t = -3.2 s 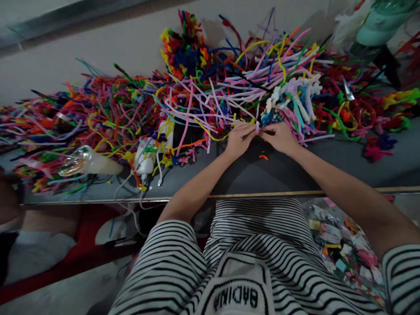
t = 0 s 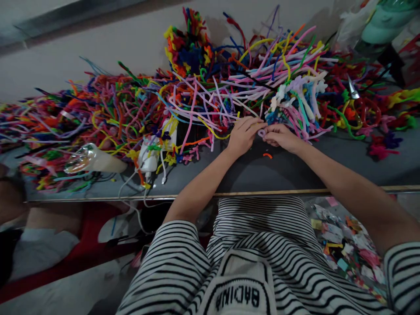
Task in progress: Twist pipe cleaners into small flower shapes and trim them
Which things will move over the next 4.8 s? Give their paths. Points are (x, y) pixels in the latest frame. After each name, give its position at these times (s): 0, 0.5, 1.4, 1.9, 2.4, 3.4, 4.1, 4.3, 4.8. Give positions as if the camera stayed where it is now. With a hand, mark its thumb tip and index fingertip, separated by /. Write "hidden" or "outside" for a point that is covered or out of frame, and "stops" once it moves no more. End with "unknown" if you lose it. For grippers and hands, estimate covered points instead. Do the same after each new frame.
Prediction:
light purple pipe cleaner: (262, 132) (264, 134) (263, 135) (263, 133) (263, 139) (262, 132) (264, 140) (262, 135) (263, 131)
left hand: (257, 128)/(265, 123) (259, 134)/(264, 130) (260, 133)/(258, 137) (258, 134)/(264, 130) (260, 141)/(257, 141) (255, 132)/(259, 130) (262, 141)/(261, 141) (260, 132)/(257, 137) (262, 130)/(264, 128)

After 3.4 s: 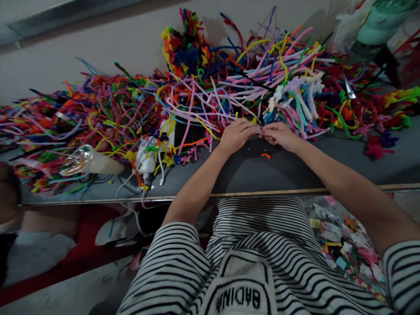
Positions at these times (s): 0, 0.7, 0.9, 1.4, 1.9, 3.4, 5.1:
light purple pipe cleaner: (261, 132) (262, 141) (261, 135) (262, 131) (261, 131) (260, 130) (258, 129)
left hand: (253, 132)/(258, 130) (260, 141)/(260, 141) (259, 133)/(256, 138) (260, 130)/(263, 128) (260, 129)/(262, 128) (258, 126)/(257, 129) unknown
right hand: (257, 133)/(260, 138) (259, 144)/(261, 146) (259, 141)/(263, 143) (260, 134)/(261, 138) (259, 135)/(261, 139) (257, 133)/(260, 137) (256, 130)/(258, 136)

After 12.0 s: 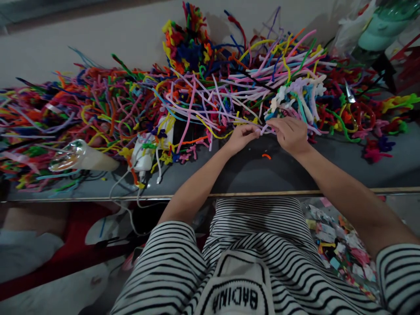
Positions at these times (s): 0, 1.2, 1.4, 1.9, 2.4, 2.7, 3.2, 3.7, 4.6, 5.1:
right hand: (268, 124)/(264, 121) (261, 132)/(255, 129) (262, 132)/(256, 129) (261, 130)/(256, 129) (260, 133)/(262, 137) (261, 135)/(260, 136) (258, 136)/(260, 139) (259, 136)/(261, 138) (259, 135)/(260, 138) (260, 130)/(259, 134)

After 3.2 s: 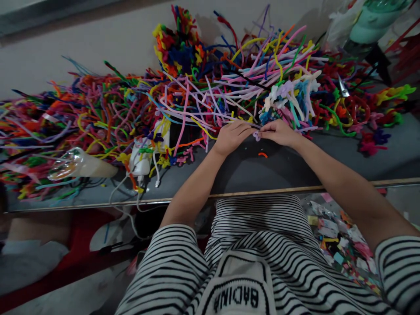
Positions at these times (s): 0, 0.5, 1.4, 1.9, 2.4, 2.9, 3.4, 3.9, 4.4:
left hand: (251, 133)/(256, 131) (255, 134)/(254, 134) (254, 135)/(253, 134) (254, 128)/(254, 133) (255, 138)/(252, 138) (257, 136)/(252, 140) (255, 128)/(254, 132) (255, 125)/(251, 134) (254, 126)/(251, 136)

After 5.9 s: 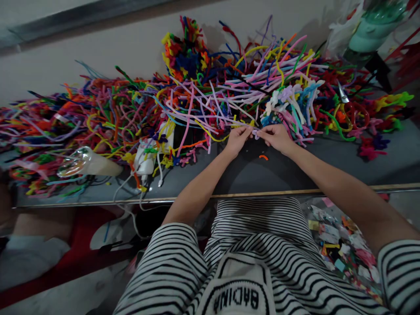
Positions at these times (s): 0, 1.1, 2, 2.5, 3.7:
left hand: (254, 124)/(252, 136) (254, 131)/(251, 139) (253, 127)/(254, 131) (262, 140)/(265, 134) (250, 129)/(254, 122)
right hand: (253, 132)/(258, 138) (258, 135)/(260, 139) (264, 128)/(258, 126) (259, 133)/(259, 138) (257, 131)/(259, 135)

